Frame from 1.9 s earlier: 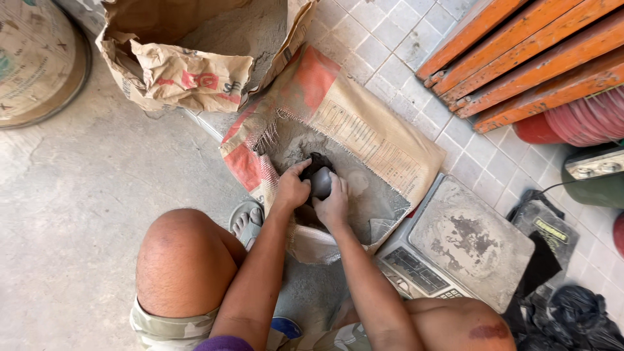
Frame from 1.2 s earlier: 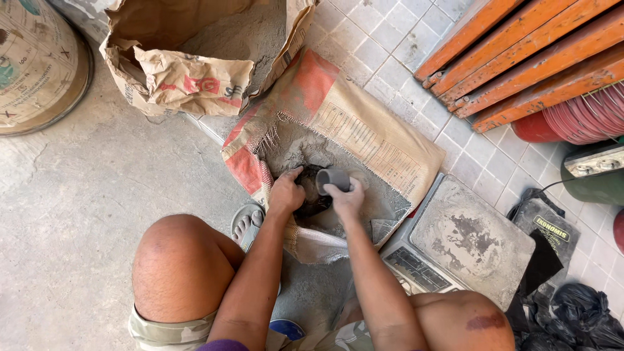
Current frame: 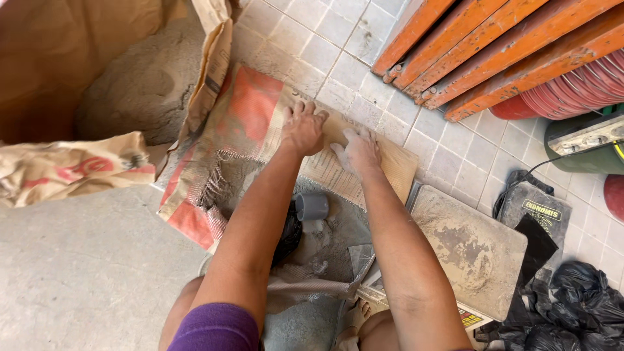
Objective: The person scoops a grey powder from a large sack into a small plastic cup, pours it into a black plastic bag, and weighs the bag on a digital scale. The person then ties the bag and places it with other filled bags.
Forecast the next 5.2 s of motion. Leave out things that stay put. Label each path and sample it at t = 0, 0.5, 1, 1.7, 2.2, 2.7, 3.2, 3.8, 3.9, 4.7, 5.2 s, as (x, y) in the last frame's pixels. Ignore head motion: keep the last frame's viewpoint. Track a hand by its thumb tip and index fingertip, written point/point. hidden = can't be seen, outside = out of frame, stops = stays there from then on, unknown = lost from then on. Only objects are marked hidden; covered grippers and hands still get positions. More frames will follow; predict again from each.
tan and red woven sack of grey powder: (293, 180) (293, 181) (296, 181) (294, 191) (294, 193) (296, 187) (302, 182) (314, 168) (317, 165) (327, 174) (325, 174)
left hand: (323, 130)/(324, 118) (306, 109)/(308, 103) (321, 118)/(324, 110) (319, 122)/(320, 127) (311, 130)/(314, 135) (324, 118)/(316, 123) (338, 96)/(332, 108) (354, 67)/(351, 76) (362, 64)/(357, 76) (352, 88)/(347, 101) (344, 106)/(339, 118)
right hand: (335, 145)/(343, 134) (345, 129)/(348, 124) (352, 131)/(353, 136) (345, 130)/(351, 146) (353, 136)/(354, 143) (412, 156)/(411, 160) (409, 146)/(409, 152) (433, 133)/(439, 140) (446, 131)/(453, 140) (443, 133)/(447, 142) (437, 136)/(442, 146)

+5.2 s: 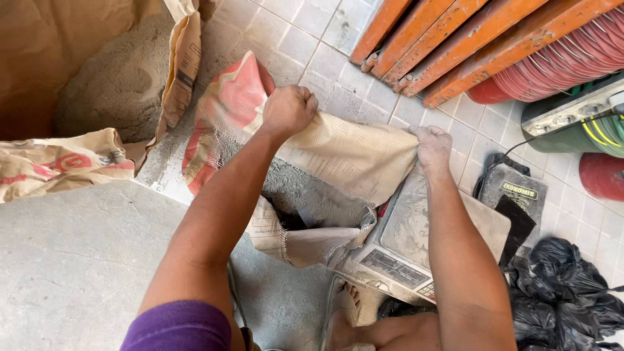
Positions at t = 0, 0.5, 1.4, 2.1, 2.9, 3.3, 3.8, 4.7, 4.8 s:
black plastic bag: (290, 220) (290, 220) (290, 220) (290, 220) (290, 220) (290, 220) (260, 226) (285, 217) (288, 217)
left hand: (312, 99)/(309, 111) (328, 79)/(319, 91) (256, 123)/(254, 104) (202, 134)/(199, 141) (209, 147)/(204, 149) (271, 197)/(268, 194) (246, 218)/(244, 210) (279, 204)/(281, 206) (281, 200)/(283, 204)
right hand: (409, 126)/(415, 135) (405, 116)/(409, 115) (370, 176)/(375, 150) (367, 138)/(374, 141) (358, 142)/(353, 141) (334, 185)/(332, 183) (248, 241)/(270, 232) (298, 181)/(300, 187) (304, 176)/(305, 184)

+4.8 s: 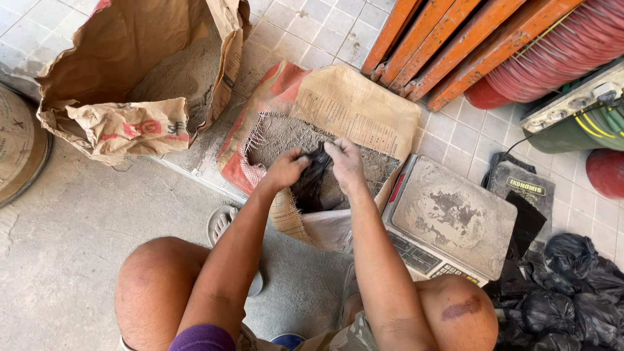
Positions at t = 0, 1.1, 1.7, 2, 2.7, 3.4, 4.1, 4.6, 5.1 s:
small grey plastic cup: hidden hidden hidden hidden hidden hidden (353, 174) (333, 172) (350, 175)
black plastic bag: (313, 177) (310, 180) (310, 182) (307, 186) (313, 189) (312, 190) (312, 187) (309, 186) (305, 192)
left hand: (308, 163)/(309, 168) (301, 152)/(308, 146) (306, 165)/(305, 162) (291, 170)/(295, 172) (289, 188)/(283, 183) (287, 187)/(297, 174) (285, 188)/(295, 175) (287, 184)/(294, 183) (286, 180)/(288, 173)
right hand: (326, 143)/(327, 151) (326, 196)/(318, 194) (308, 189)/(317, 200) (326, 178)/(318, 170) (336, 186)/(342, 180) (326, 205)/(336, 189) (340, 182)/(366, 169) (327, 171)/(330, 161) (315, 214)/(311, 195)

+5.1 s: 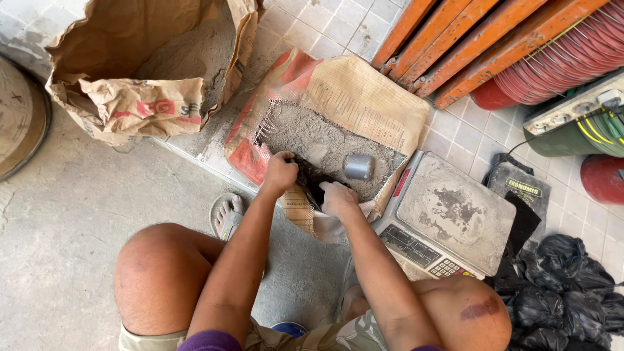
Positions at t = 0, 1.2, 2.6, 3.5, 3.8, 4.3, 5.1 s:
small grey plastic cup: (359, 167) (358, 164) (342, 135) (299, 145) (341, 145) (361, 154) (338, 151)
black plastic bag: (312, 182) (322, 161) (309, 158) (291, 165) (301, 157) stops
left hand: (296, 169)/(298, 162) (306, 138)/(310, 134) (296, 141)/(298, 141) (281, 139)/(283, 138) (280, 140)/(280, 139) (285, 146)/(286, 146) (284, 144)/(287, 145)
right hand: (323, 204)/(320, 185) (350, 171)/(371, 162) (350, 136)/(351, 131) (304, 161)/(298, 146) (325, 156)/(355, 139) (350, 153)/(372, 152) (325, 147)/(343, 147)

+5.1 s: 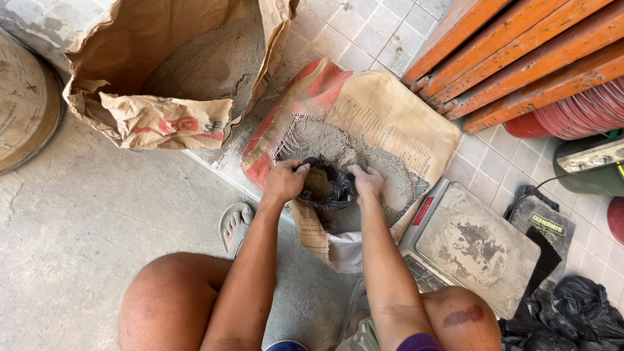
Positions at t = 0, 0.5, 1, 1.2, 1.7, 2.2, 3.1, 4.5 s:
small grey plastic cup: (361, 172) (362, 167) (335, 176) (318, 174) (378, 176) (376, 206) (356, 177) (358, 198)
black plastic bag: (325, 184) (325, 186) (314, 187) (309, 185) (320, 183) (324, 183) (322, 184) (325, 194)
left hand: (309, 167)/(310, 168) (314, 168)/(314, 168) (312, 161)/(313, 159) (311, 159)/(312, 157) (303, 158)/(305, 155) (305, 157)/(306, 155) (304, 160)/(306, 159) (296, 164)/(298, 162)
right hand: (348, 167)/(365, 167) (368, 171)/(373, 170) (322, 182)/(357, 168) (313, 189)/(328, 163) (363, 185)/(394, 170) (363, 210)/(390, 205) (365, 181)/(368, 181) (360, 211)/(364, 198)

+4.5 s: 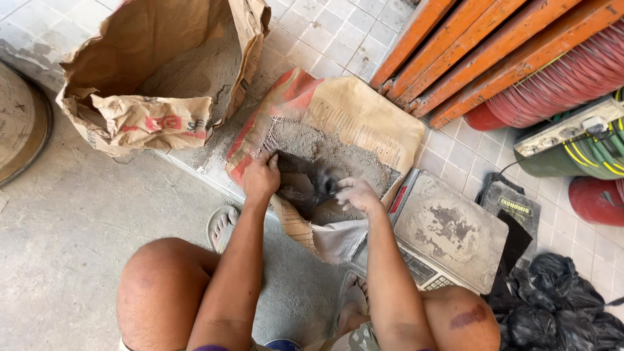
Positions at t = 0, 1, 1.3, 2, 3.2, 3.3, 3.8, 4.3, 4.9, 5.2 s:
small grey plastic cup: (333, 185) (308, 178) (291, 175) (345, 174) (341, 196) stops
black plastic bag: (303, 183) (289, 191) (281, 180) (300, 190) (327, 174) (330, 169) (336, 174) (342, 159) (350, 163) (412, 175)
left hand: (274, 157)/(276, 155) (277, 158)/(273, 154) (275, 158)/(274, 154) (296, 164)/(299, 163) (323, 130)/(315, 122) (329, 137)/(327, 129) (362, 136)/(359, 129) (354, 142)/(351, 131) (354, 136)/(355, 122) (429, 151)/(431, 139)
right hand: (336, 198)/(340, 188) (294, 192)/(307, 162) (272, 192)/(286, 168) (329, 181)/(350, 161) (363, 156)/(364, 159) (362, 154)/(363, 160) (351, 169)/(378, 166) (357, 157)/(355, 159) (382, 152)/(379, 159) (440, 171)/(433, 175)

